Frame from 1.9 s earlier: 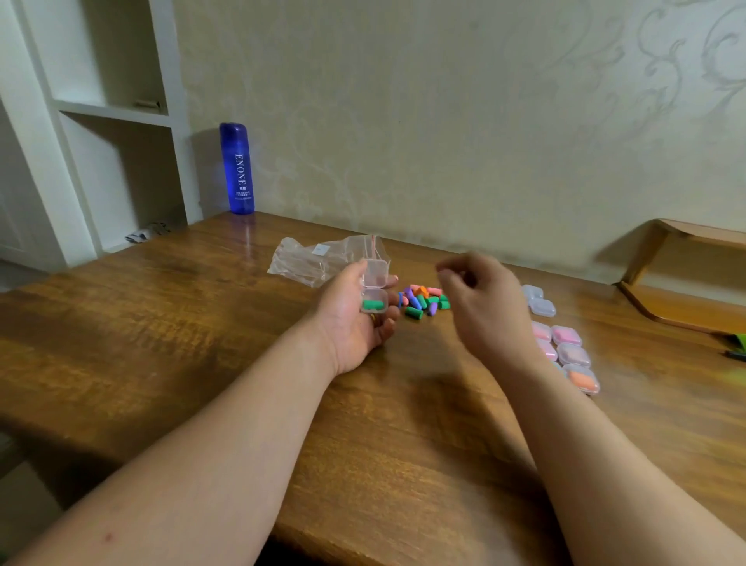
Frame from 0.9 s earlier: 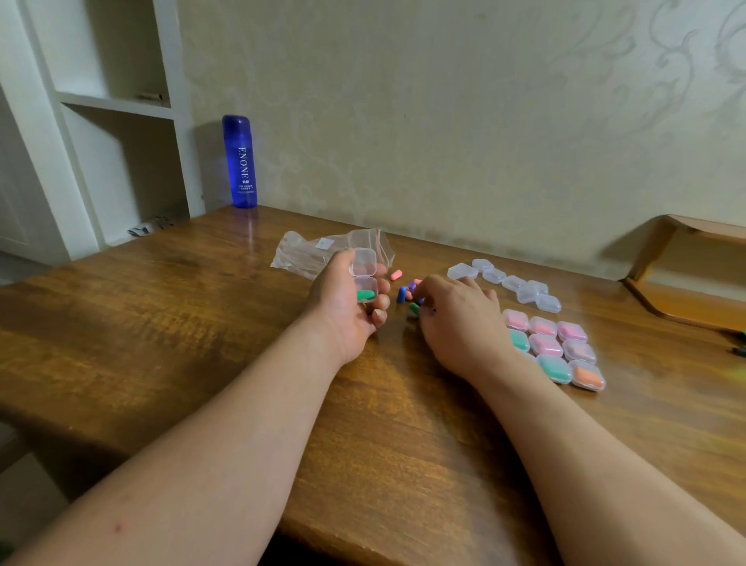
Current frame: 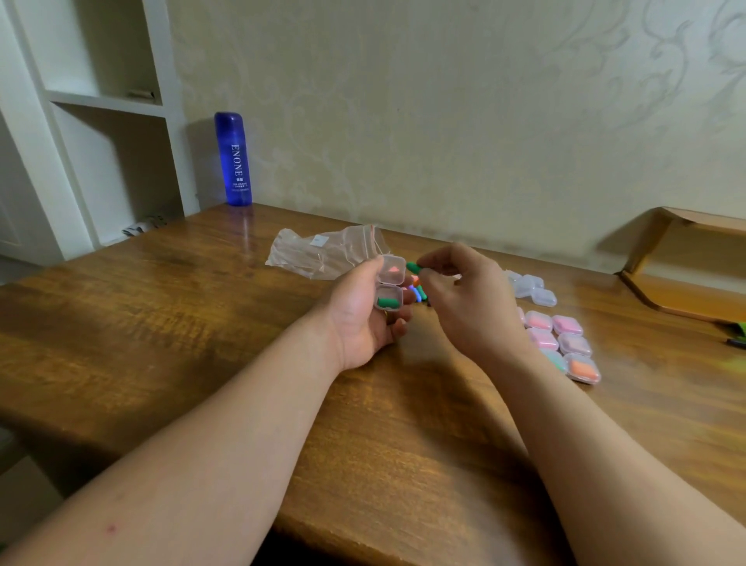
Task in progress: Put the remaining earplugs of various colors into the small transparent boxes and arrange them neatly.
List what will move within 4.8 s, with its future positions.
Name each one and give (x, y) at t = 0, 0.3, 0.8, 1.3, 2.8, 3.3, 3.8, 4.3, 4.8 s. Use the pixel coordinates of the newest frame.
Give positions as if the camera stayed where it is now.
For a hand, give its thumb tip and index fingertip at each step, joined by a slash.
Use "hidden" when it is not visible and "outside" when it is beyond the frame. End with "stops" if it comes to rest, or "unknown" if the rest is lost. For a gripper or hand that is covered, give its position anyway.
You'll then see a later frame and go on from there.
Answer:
small transparent box: (390, 287) (389, 289) (386, 288) (397, 291) (407, 295) (415, 301) (491, 320) (494, 344) (489, 346)
green earplug: (413, 268) (386, 294) (385, 296) (395, 300) hidden hidden hidden hidden hidden
left hand: (382, 260)/(412, 279) (383, 262)/(418, 280) (382, 263)/(415, 279) (387, 256)/(424, 285) (407, 286)/(424, 286) (406, 285)/(418, 285) (400, 279)/(411, 276) (401, 285)/(414, 282) (405, 288)/(419, 285)
right hand: (432, 271)/(422, 264) (404, 291)/(390, 284) (406, 281)/(401, 278) (433, 275)/(407, 264) (403, 303)/(406, 260) (405, 307)/(406, 274) (478, 319)/(481, 296) (484, 349)/(477, 325) (516, 302)/(515, 293)

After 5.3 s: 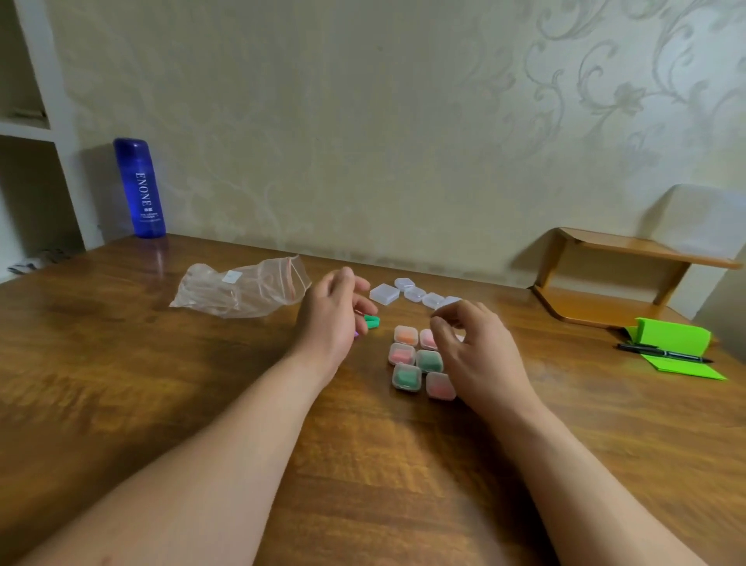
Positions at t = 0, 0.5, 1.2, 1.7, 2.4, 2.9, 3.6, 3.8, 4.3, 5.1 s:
small transparent box: (404, 284) (404, 284) (404, 279) (394, 277) (314, 342) (335, 351) (328, 355) (325, 353) (321, 353) (311, 351)
left hand: (342, 271)/(365, 289) (351, 264)/(364, 305) (339, 262)/(354, 296) (329, 262)/(345, 296) (312, 344)/(318, 330) (334, 347)/(344, 328) (332, 350)/(346, 332) (329, 350)/(345, 333) (324, 338)/(332, 331) (311, 367)/(337, 346)
right hand: (438, 320)/(432, 321) (437, 274)/(421, 263) (404, 282)/(403, 277) (393, 262)/(393, 262) (316, 346)/(322, 320) (335, 335)/(337, 343) (328, 336)/(344, 341) (328, 332)/(346, 337) (328, 330)/(340, 329) (331, 324)/(330, 328)

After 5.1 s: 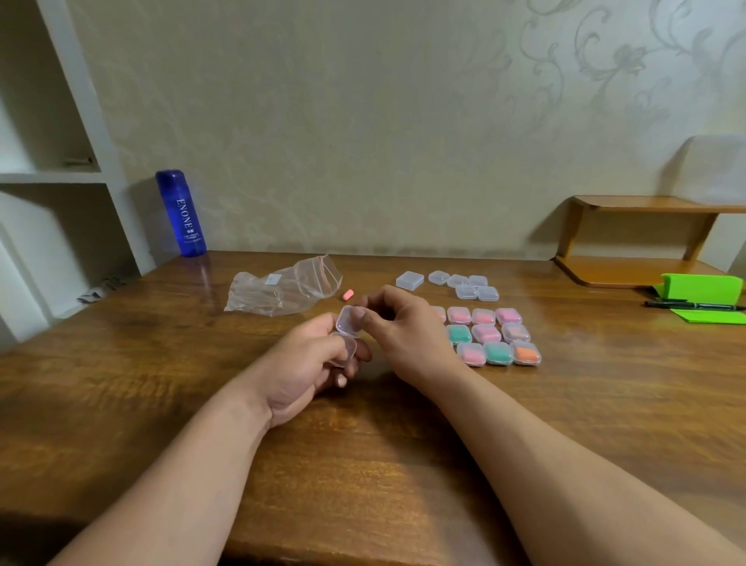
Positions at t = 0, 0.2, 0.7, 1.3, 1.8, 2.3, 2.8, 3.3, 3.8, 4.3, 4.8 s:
small transparent box: (346, 335) (339, 330) (320, 308) (318, 309) (337, 314) (331, 314) (299, 307) (304, 306) (308, 304) (329, 309) (335, 313)
purple earplug: (389, 316) (389, 316) (389, 316) (374, 303) (360, 291) (327, 330) (303, 325) (308, 323) (311, 322) (332, 328) (336, 331)
purple earplug: (364, 307) (364, 307) (364, 307) (364, 307) (364, 307) (364, 307) (364, 307) (363, 300) (362, 291) (361, 282) (332, 322)
left hand: (348, 350)/(368, 330) (338, 301)/(364, 318) (314, 290)/(344, 298) (312, 293)/(343, 301) (330, 298)/(356, 302) (321, 294)/(347, 296) (286, 294)/(314, 297) (289, 290)/(319, 294) (292, 289)/(324, 295) (316, 291)/(341, 299) (332, 296)/(360, 301)
right hand: (361, 310)/(360, 314) (385, 277)/(378, 286) (406, 300)/(398, 292) (394, 308)/(390, 298) (370, 291)/(361, 285) (339, 324)/(327, 320) (395, 288)/(385, 282) (368, 303)/(352, 286) (367, 298)/(361, 292) (373, 285)/(368, 279) (341, 316)/(339, 315)

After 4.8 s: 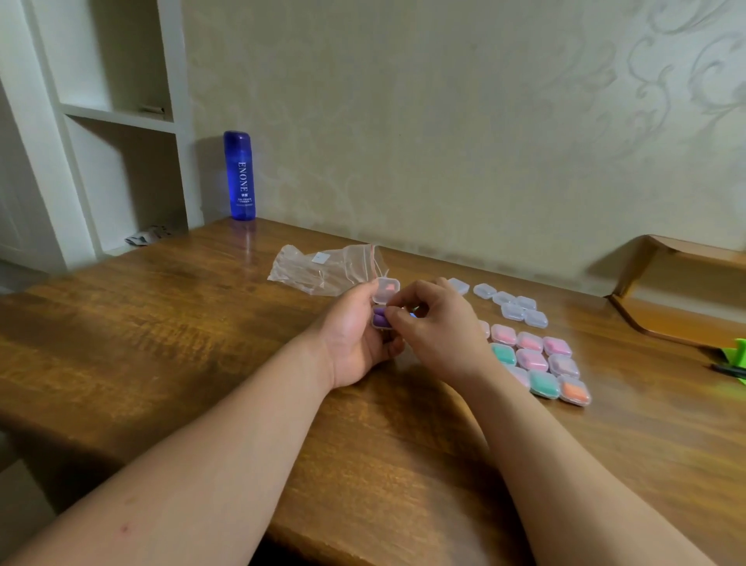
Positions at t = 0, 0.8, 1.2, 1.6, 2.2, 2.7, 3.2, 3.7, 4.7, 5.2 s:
small transparent box: (384, 305) (377, 313) (390, 313) (391, 319) (461, 336) (570, 415) (578, 415) stops
small transparent box: (484, 291) (484, 291) (484, 291) (484, 291) (484, 291) (484, 291) (484, 291) (484, 291) (489, 292) (479, 269)
left hand: (384, 286)/(410, 297) (371, 278)/(410, 302) (396, 307)/(417, 302) (395, 311)/(407, 299) (401, 302)/(412, 295) (404, 309)/(421, 313) (408, 314)/(424, 314) (412, 317)/(429, 318) (393, 262)/(411, 280) (389, 259)/(403, 278)
right hand: (391, 308)/(389, 307) (381, 312)/(385, 307) (386, 329)/(401, 274) (384, 330)/(393, 282) (455, 339)/(452, 313) (565, 424)/(562, 399) (574, 425)/(567, 394) (589, 397)/(582, 376) (482, 288)/(483, 278) (469, 267)/(471, 261)

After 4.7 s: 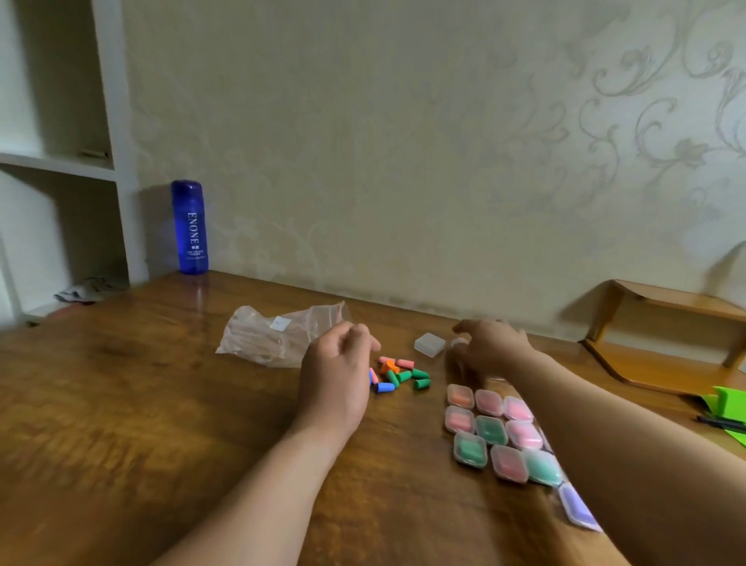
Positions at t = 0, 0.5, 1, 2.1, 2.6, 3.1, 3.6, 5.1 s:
small transparent box: (460, 344) (448, 323) (396, 370) (384, 402) (382, 404) (378, 399) (326, 374) (330, 367)
blue earplug: (385, 386) (385, 386) (385, 386) (385, 386) (385, 386) (385, 386) (385, 386) (325, 392)
left hand: (357, 325)/(378, 345) (353, 322)/(370, 343) (388, 357)/(400, 373) (387, 407)/(402, 375) (387, 404)/(403, 385) (376, 422)/(379, 390) (325, 347)/(358, 371) (313, 343)/(355, 352)
right hand: (453, 340)/(453, 328) (439, 321)/(440, 313) (392, 369)/(398, 351) (386, 387)/(393, 405) (384, 390)/(389, 404) (412, 385)/(402, 380) (425, 359)/(417, 357) (336, 386)/(332, 383)

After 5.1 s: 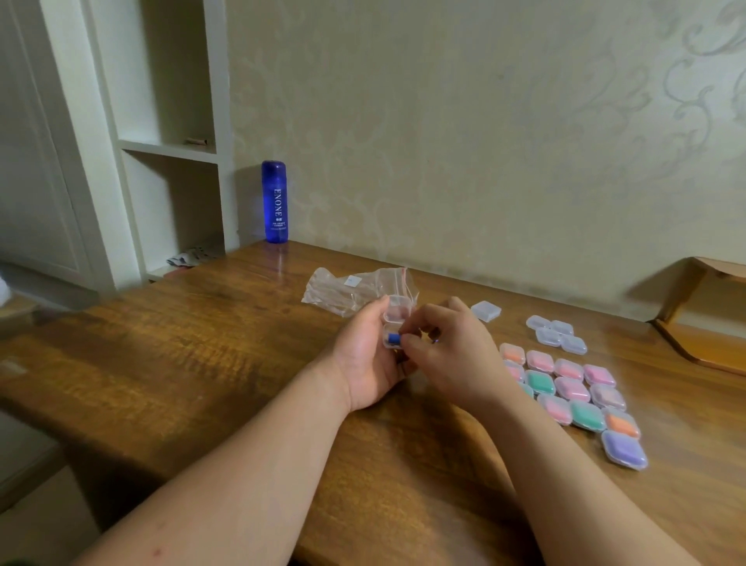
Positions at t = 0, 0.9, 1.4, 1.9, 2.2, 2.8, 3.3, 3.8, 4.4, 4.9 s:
small transparent box: (396, 323) (390, 321) (392, 322) (394, 324) (394, 325) (402, 330) (396, 337) (405, 340) (440, 349) (578, 430)
blue earplug: hidden hidden hidden (398, 321) (392, 338) (401, 341) hidden hidden hidden hidden
left hand: (383, 299)/(419, 311) (381, 300)/(416, 314) (383, 300)/(418, 314) (383, 304)/(415, 315) (387, 306)/(421, 315) (387, 301)/(426, 322) (394, 312)/(422, 323) (409, 332)/(426, 320) (436, 330)/(444, 319) (447, 353)/(454, 345)
right hand: (403, 334)/(400, 331) (444, 337)/(435, 328) (446, 324)/(445, 314) (409, 318)/(408, 316) (398, 327)/(400, 329) (430, 299)/(416, 305) (393, 349)/(404, 326) (398, 354)/(407, 293) (427, 359)/(432, 333) (562, 441)/(559, 404)

